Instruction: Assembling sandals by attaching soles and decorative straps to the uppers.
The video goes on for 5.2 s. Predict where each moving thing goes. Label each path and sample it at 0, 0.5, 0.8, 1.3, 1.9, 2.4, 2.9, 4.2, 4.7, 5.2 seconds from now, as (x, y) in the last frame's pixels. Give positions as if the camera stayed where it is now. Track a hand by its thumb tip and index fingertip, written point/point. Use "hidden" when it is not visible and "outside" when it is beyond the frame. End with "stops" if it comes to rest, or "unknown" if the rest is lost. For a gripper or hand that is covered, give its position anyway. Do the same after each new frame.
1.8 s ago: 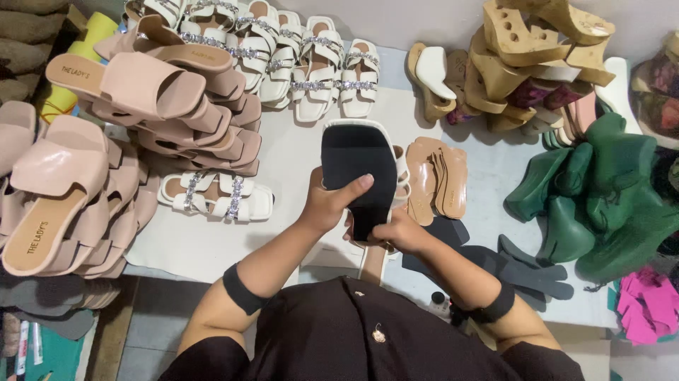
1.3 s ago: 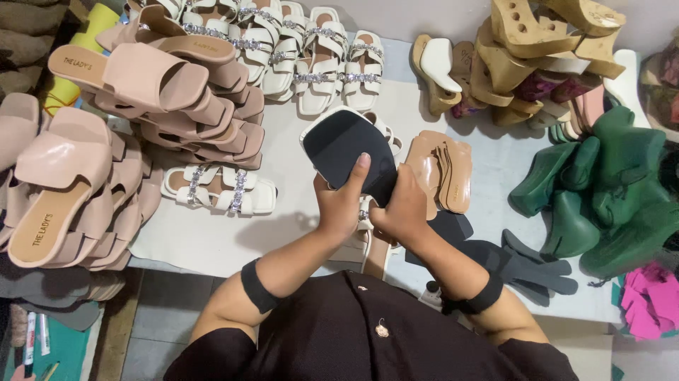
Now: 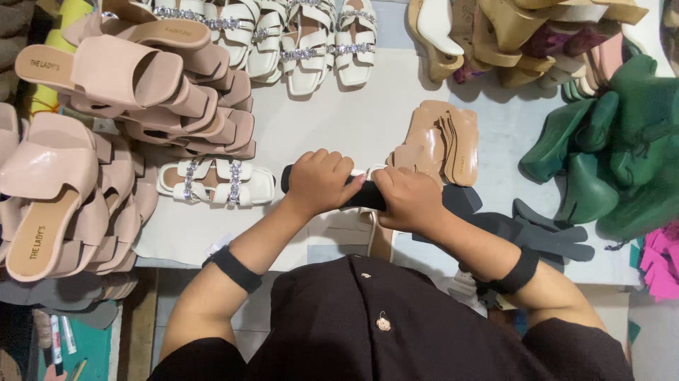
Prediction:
white sandal with rhinestone straps: (359, 188) (332, 174) (358, 183) (372, 176) (370, 158) (354, 163) (332, 166) (235, 246) (188, 227) (174, 216)
left hand: (361, 178)/(343, 170) (387, 210)/(382, 149) (377, 173)/(366, 171) (377, 175)/(364, 152) (353, 163)/(318, 129) (327, 135)/(299, 146) (308, 143)/(285, 160) (206, 241)/(199, 238) (167, 223)/(156, 220) (189, 233)/(168, 212)
right hand: (373, 204)/(379, 181) (376, 207)/(381, 169) (382, 198)/(387, 164) (413, 150)/(413, 162) (434, 134)/(435, 156) (410, 164)/(414, 171) (375, 181)/(369, 156) (271, 257)/(265, 229) (230, 245)/(218, 216) (217, 240)/(205, 209)

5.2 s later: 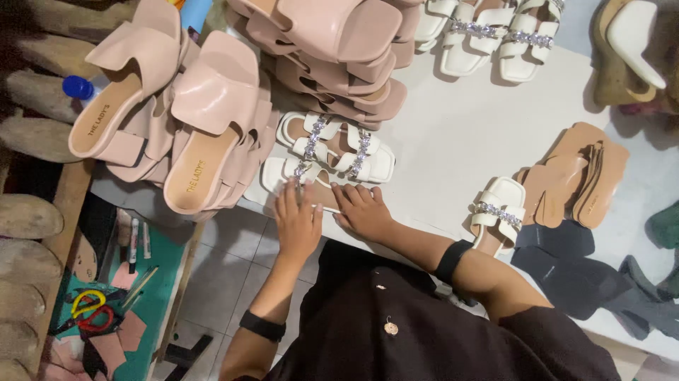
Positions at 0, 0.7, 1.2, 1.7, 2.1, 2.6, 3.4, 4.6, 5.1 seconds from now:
white sandal with rhinestone straps: (313, 186) (334, 193) (349, 209) stops
white sandal with rhinestone straps: (495, 220) (495, 220) (510, 229) (518, 224) (533, 231) (560, 255) stops
black rubber sole: hidden hidden (597, 277) (582, 272) (585, 276) (625, 317) (626, 315) (656, 331) (646, 315)
black rubber sole: hidden hidden hidden hidden hidden hidden (606, 310) (560, 262) (524, 253)
left hand: (317, 205)/(301, 178) (360, 217)/(358, 196) (512, 275)/(505, 243) (512, 268)/(498, 226) (510, 271)/(498, 233) (610, 318)/(611, 291) (606, 306)/(600, 313) (571, 270)/(572, 267) (529, 274)/(530, 260)
right hand: (337, 217)/(336, 184) (524, 233)/(534, 203) (606, 294)/(625, 269) (576, 304)/(611, 276) (584, 303)/(620, 277) (646, 326)/(647, 319) (642, 320)/outside (678, 335)/outside (663, 306)/outside

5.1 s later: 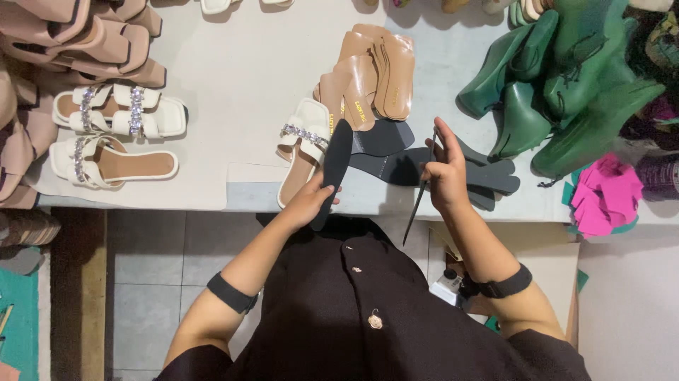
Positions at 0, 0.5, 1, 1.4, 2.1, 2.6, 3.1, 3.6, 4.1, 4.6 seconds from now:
white sandal with rhinestone straps: (302, 151) (302, 151) (305, 145) (303, 147) (309, 161) (287, 167) (221, 158) (194, 165) (234, 175) (225, 147)
black rubber sole: (421, 187) (413, 180) (408, 164) (393, 165) (348, 159) (313, 149) (275, 138) (257, 146) (302, 171) (269, 169)
black rubber sole: (333, 171) (365, 167) (355, 194) stops
left hand: (331, 188)/(336, 175) (360, 194)/(355, 156) (313, 186)/(278, 148) (314, 186)/(281, 153) (326, 221)/(321, 177) (317, 224)/(308, 159) (300, 211)/(302, 189) (268, 219)/(272, 212) (283, 212)/(279, 169) (248, 186)/(236, 172)
right hand: (428, 172)/(436, 120) (415, 165)/(428, 122) (393, 162)/(428, 112) (384, 162)/(409, 112) (354, 151)/(338, 80) (358, 148)/(349, 56) (239, 137)/(258, 58) (256, 84)/(248, 67) (295, 112)/(304, 118) (288, 88)/(286, 38)

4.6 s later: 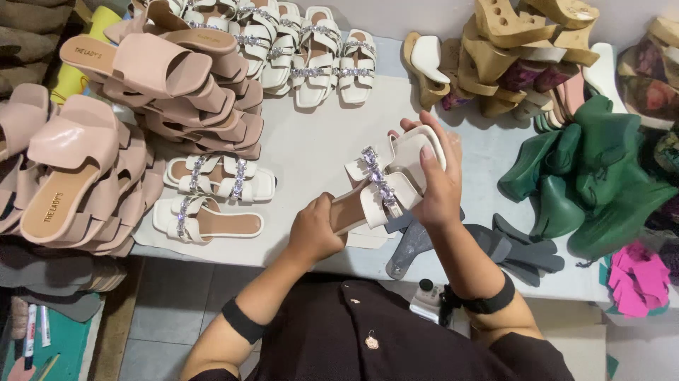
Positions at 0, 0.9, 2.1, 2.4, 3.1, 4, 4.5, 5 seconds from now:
white sandal with rhinestone straps: (382, 185) (336, 212) (261, 178) (260, 154) (253, 149) (244, 140) (243, 140) (256, 153)
black rubber sole: (381, 207) (333, 202) (258, 172) (260, 154) (253, 149) (244, 145) (241, 142) (253, 153)
left hand: (340, 222)/(331, 209) (309, 245)/(314, 218) (237, 184)/(232, 167) (239, 165)/(235, 148) (234, 156)/(230, 140) (210, 153)/(194, 135) (221, 153)/(207, 144) (232, 168)/(222, 152)
right hand: (436, 149)/(422, 117) (371, 161)/(365, 176) (253, 146)/(268, 151) (257, 179)/(264, 134) (242, 141)/(247, 123) (273, 91)/(286, 118) (241, 111)/(252, 83) (246, 142)/(268, 121)

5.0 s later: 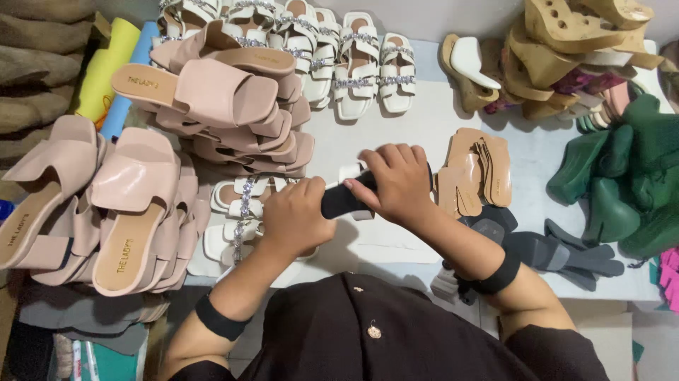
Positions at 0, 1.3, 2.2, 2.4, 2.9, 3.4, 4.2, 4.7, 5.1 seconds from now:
white sandal with rhinestone straps: (355, 196) (364, 269) (345, 261) (355, 275) (369, 278) (381, 279) (383, 245) (269, 287) (255, 311)
black rubber sole: (352, 196) (352, 255) hidden hidden hidden hidden (375, 247) hidden hidden
left hand: (326, 211)/(319, 196) (366, 268)/(369, 246) (269, 277)/(271, 259) (300, 273)/(301, 261) (313, 277)/(316, 289) (328, 303)/(335, 299) (356, 303)/(348, 286) (268, 290)/(261, 248) (202, 293)/(219, 295)
right hand: (346, 186)/(368, 162) (376, 242)/(370, 235) (376, 250)/(371, 245) (380, 257)/(382, 250) (410, 289)/(396, 252) (414, 250)/(406, 248) (401, 166)/(397, 201) (266, 273)/(258, 262) (307, 235)/(297, 213)

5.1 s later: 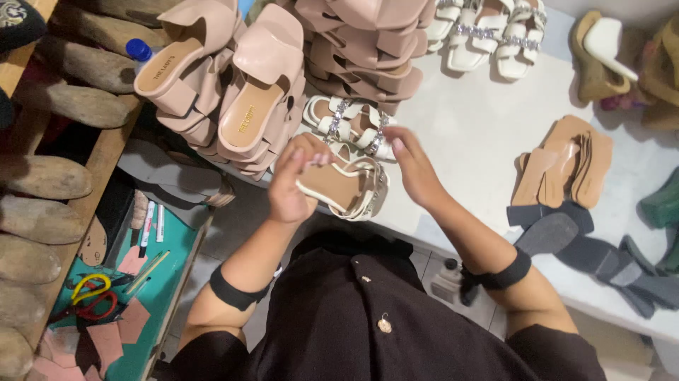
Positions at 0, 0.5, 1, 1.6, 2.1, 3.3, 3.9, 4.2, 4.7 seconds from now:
white sandal with rhinestone straps: (339, 185) (356, 198) (381, 194) (374, 170) (351, 157) (338, 159) (341, 155) (347, 160) (347, 160)
left hand: (300, 149)/(312, 161) (313, 167)/(327, 176) (322, 174)/(318, 168) (311, 176)/(301, 148) (310, 184)/(300, 147) (316, 187)/(287, 152) (326, 181)/(296, 148) (330, 177)/(306, 140) (418, 162)/(423, 146)
right hand: (396, 142)/(385, 126) (405, 169)/(396, 196) (429, 196)/(423, 187) (425, 168)/(421, 159) (381, 183)/(400, 141) (370, 189)/(378, 165) (383, 188)/(379, 169) (452, 180)/(454, 162) outside

